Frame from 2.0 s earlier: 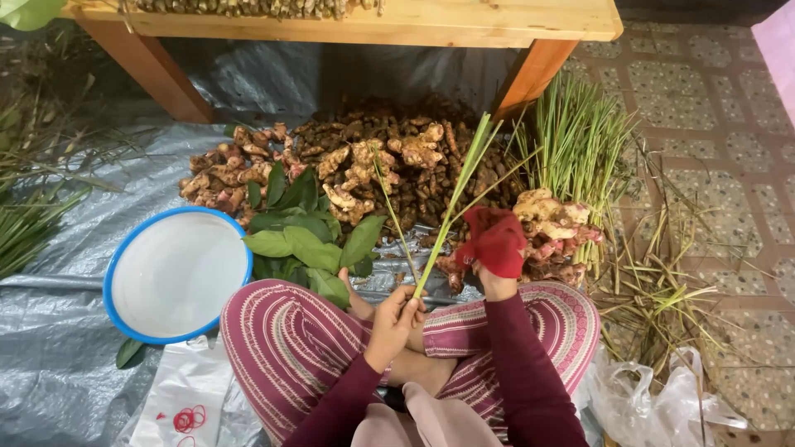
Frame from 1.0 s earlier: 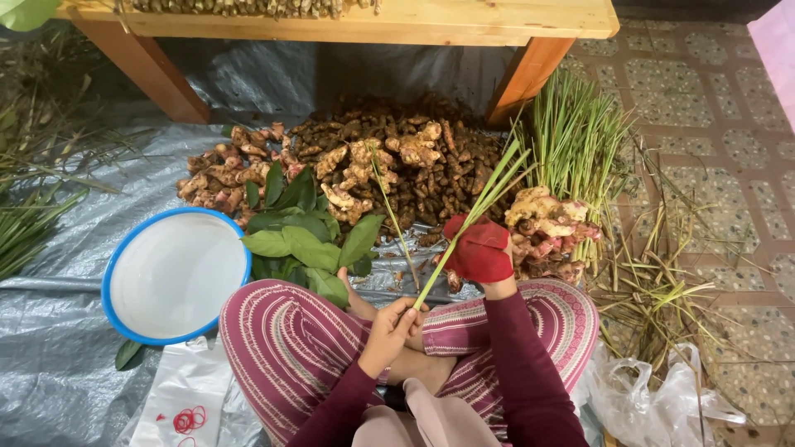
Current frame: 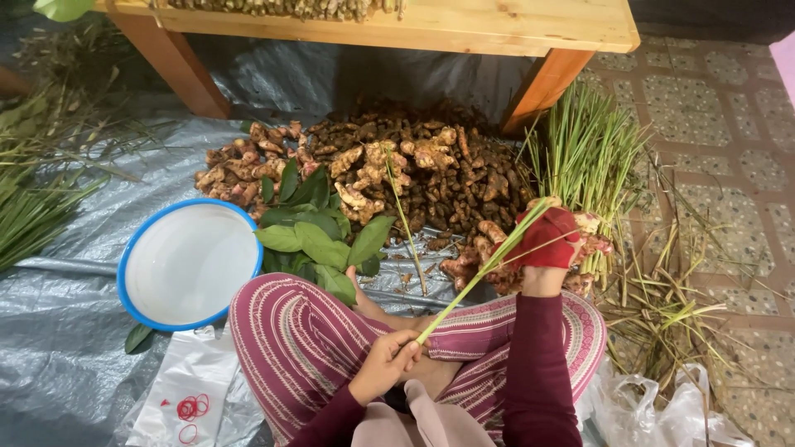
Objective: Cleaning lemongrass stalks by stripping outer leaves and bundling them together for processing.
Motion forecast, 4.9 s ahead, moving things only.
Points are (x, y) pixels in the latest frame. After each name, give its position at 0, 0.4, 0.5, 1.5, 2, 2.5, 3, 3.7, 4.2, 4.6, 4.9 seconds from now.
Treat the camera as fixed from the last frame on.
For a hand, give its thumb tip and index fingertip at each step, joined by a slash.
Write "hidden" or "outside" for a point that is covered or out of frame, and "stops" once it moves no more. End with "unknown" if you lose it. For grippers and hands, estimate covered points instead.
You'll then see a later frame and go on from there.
red cloth: (547, 238) (564, 235) (544, 232) (498, 257) (534, 243) (545, 242) (491, 256) (501, 260) (520, 251) (540, 241) (576, 234)
thick leafy lemongrass stalk: (484, 271) (431, 253) (428, 248) (464, 264) (475, 276) (449, 251) (461, 245) (469, 263) (475, 281) (479, 284) (464, 291)
left hand: (417, 347)/(431, 344) (392, 330)/(405, 329) (394, 322)/(408, 319) (415, 323)/(424, 333) (416, 332)/(423, 347) (396, 319)/(404, 333) (413, 313)/(420, 323) (415, 322)/(421, 334) (419, 338)/(425, 352) (424, 339)/(430, 351) (409, 347)/(415, 360)
right hand: (551, 207)/(548, 205) (503, 224)/(516, 217) (494, 230)/(510, 222) (458, 254)/(478, 230) (498, 230)/(529, 224) (507, 244)/(524, 234) (465, 242)/(473, 216) (530, 235)/(532, 240) (574, 239)/(581, 237) (575, 239)/(586, 234) (574, 228)/(584, 227)

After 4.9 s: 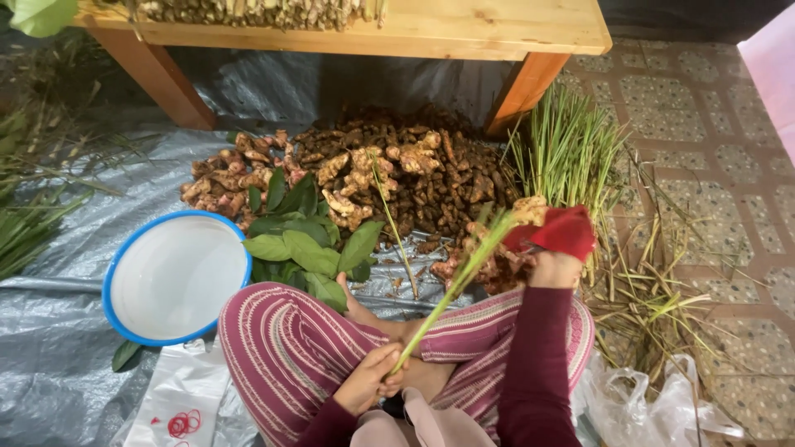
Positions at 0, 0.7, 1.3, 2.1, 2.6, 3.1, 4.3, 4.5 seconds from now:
red cloth: (559, 232) (473, 263) (483, 267) (486, 270) (522, 243) (441, 264) (487, 241) (537, 233)
thick leafy lemongrass stalk: (452, 293) (440, 262) (449, 276) (450, 285) (447, 298) (416, 217) (440, 298) (429, 302)
left hand: (399, 352)/(406, 365) (399, 330)/(408, 340) (401, 339)/(409, 353) (398, 345)/(405, 361) (392, 357)/(398, 369) (384, 296)/(395, 304) (396, 359)/(402, 372) (387, 359)/(394, 373)
right hand: (556, 227)/(567, 225) (450, 247)/(460, 228) (469, 248)/(467, 246) (482, 248)/(481, 253) (543, 227)/(547, 238) (417, 268)/(419, 252) (505, 223)/(498, 223) (500, 228)/(528, 223)

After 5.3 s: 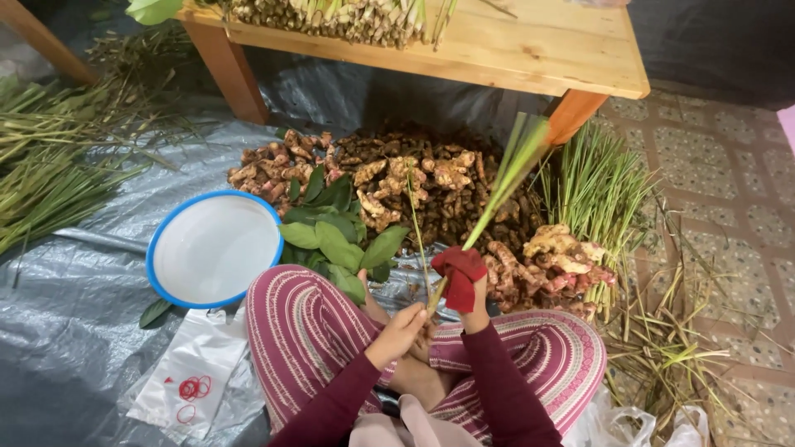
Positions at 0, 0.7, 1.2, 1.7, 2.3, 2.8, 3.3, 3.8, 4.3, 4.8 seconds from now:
red cloth: (461, 274) (468, 281) (512, 263) (570, 277) (542, 265) (533, 265) (530, 260) (545, 269) (525, 272) (476, 288)
thick leafy lemongrass stalk: (484, 221) (457, 201) (473, 201) (444, 44) outside (459, 2) hidden hidden hidden hidden
thin lemongrass stalk: (417, 232) (417, 232) (417, 232) (417, 232) (417, 232) (417, 232) (417, 232) (417, 232) (417, 208) (417, 162)
left hand: (427, 308)/(433, 320) (420, 309)/(426, 316) (423, 302)/(427, 310) (410, 155)/(417, 163) (435, 46)/(444, 52) (427, 51)/(420, 52) (442, 74)/(452, 80) (432, 275)/(426, 268) (428, 251)/(426, 251) (446, 218)/(451, 216)
right hand: (448, 264)/(446, 261) (441, 287)/(445, 276) (508, 253)/(505, 240) (556, 255)/(552, 256) (533, 253)/(533, 246) (526, 251)/(529, 244) (520, 248)/(521, 245) (549, 262)/(550, 254) (550, 266)/(527, 248) (441, 294)/(450, 271)

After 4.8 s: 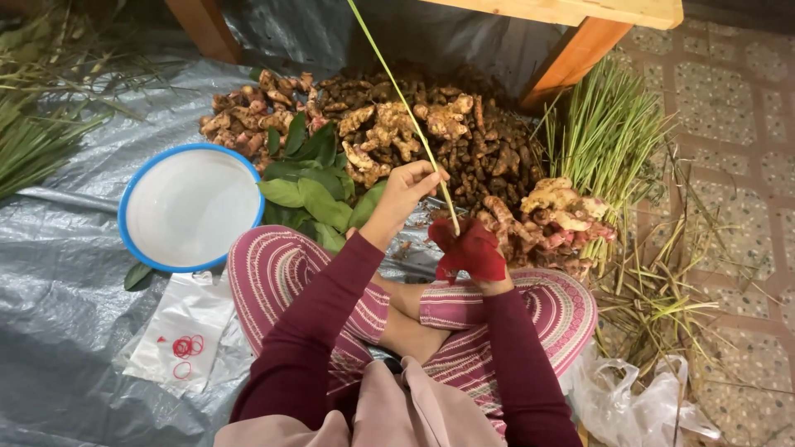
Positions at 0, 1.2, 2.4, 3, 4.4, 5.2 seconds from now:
red cloth: (470, 251) (469, 240) (477, 242) (459, 253) (467, 247) (484, 239)
thin lemongrass stalk: (407, 109) (419, 104) (455, 101) (490, 122) (509, 117) (544, 181)
left hand: (441, 175)/(446, 174) (440, 171)/(434, 181) (453, 173)/(443, 179) (463, 199)/(454, 204) (471, 205)/(463, 208) (429, 234)/(426, 225)
right hand: (432, 256)/(443, 231) (451, 235)/(463, 222) (466, 242)/(456, 214) (439, 254)/(440, 238) (448, 242)/(455, 239) (470, 223)/(466, 217)

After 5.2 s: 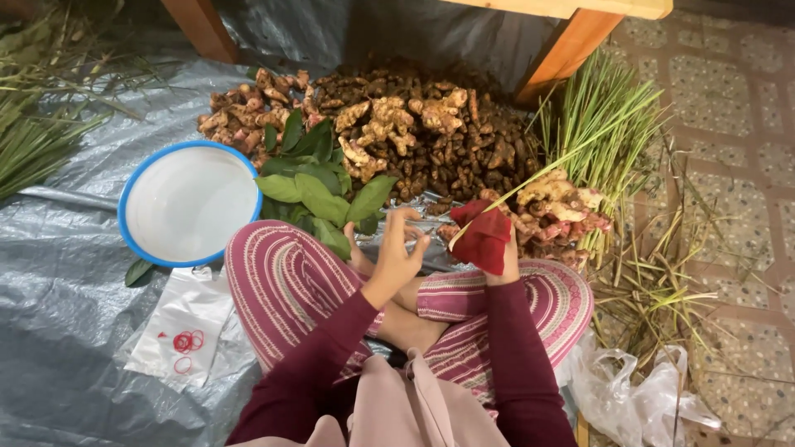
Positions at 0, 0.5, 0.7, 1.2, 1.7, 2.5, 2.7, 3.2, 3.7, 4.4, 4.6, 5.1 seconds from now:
red cloth: (482, 237) (464, 243) (470, 246) (472, 249) (471, 246) (510, 238) (492, 237) (465, 201) (459, 205) (462, 207) (466, 204) (562, 205)
thin lemongrass stalk: (537, 175) (528, 169) (514, 204) (512, 186) (532, 178) (527, 200) (525, 168) (506, 112) (493, 127) (490, 125) (498, 124) (511, 128)
left hand: (428, 233)/(424, 224) (442, 238)/(448, 246) (448, 242)/(451, 251) (451, 245)/(451, 254) (447, 243)/(448, 255) (426, 267)/(429, 281) (420, 256)/(425, 270) (421, 217)/(425, 227) (414, 212)/(416, 217) (419, 211)/(422, 218) (423, 214)/(426, 219) (426, 242)/(430, 255)
right hand: (468, 221)/(464, 215) (466, 223)/(451, 227) (455, 237)/(463, 226) (464, 245)/(475, 232) (466, 234)/(466, 233) (513, 219)/(508, 218) (470, 237)/(482, 208) (454, 192)/(462, 189) (453, 199)/(458, 189) (458, 207)/(473, 192) (463, 203)/(478, 187) (576, 186)/(583, 183)

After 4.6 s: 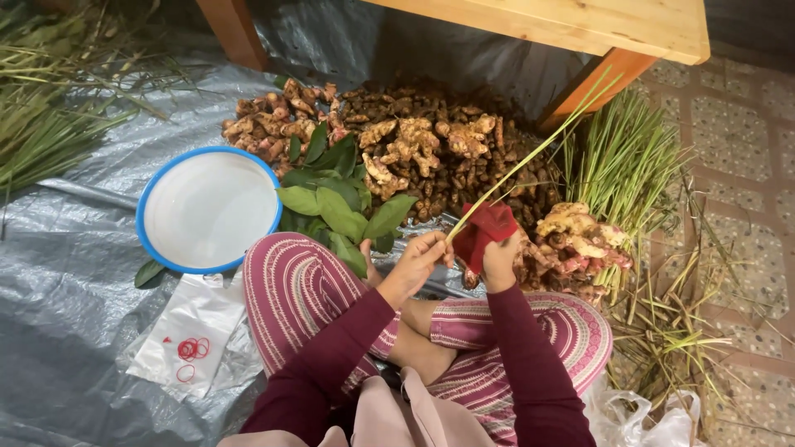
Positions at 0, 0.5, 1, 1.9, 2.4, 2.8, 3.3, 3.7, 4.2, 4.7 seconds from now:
red cloth: (486, 232) (588, 244) (665, 311) (488, 264) (601, 287) (601, 291) (476, 278) (488, 271) (530, 256) (619, 216)
thin lemongrass stalk: (528, 158) (545, 166) (556, 159) (489, 162) (514, 171) (551, 173) (545, 200) (540, 200) (525, 239) (511, 261)
left hand: (445, 241)/(448, 247) (450, 273)/(453, 286) (474, 281)/(474, 274) (452, 267)/(449, 275) (447, 266)/(447, 268) (455, 271)/(456, 273) (453, 283)/(453, 289) (439, 296)/(445, 293) (428, 317)/(422, 337) (394, 330)/(402, 336)
right hand: (483, 231)/(500, 216) (604, 226)/(611, 224) (664, 294)/(694, 304) (462, 252)/(480, 248) (643, 287)/(628, 271) (630, 295)/(617, 283) (505, 253)/(498, 257) (473, 253)/(478, 260) (542, 222)/(519, 232) (645, 202)/(641, 196)

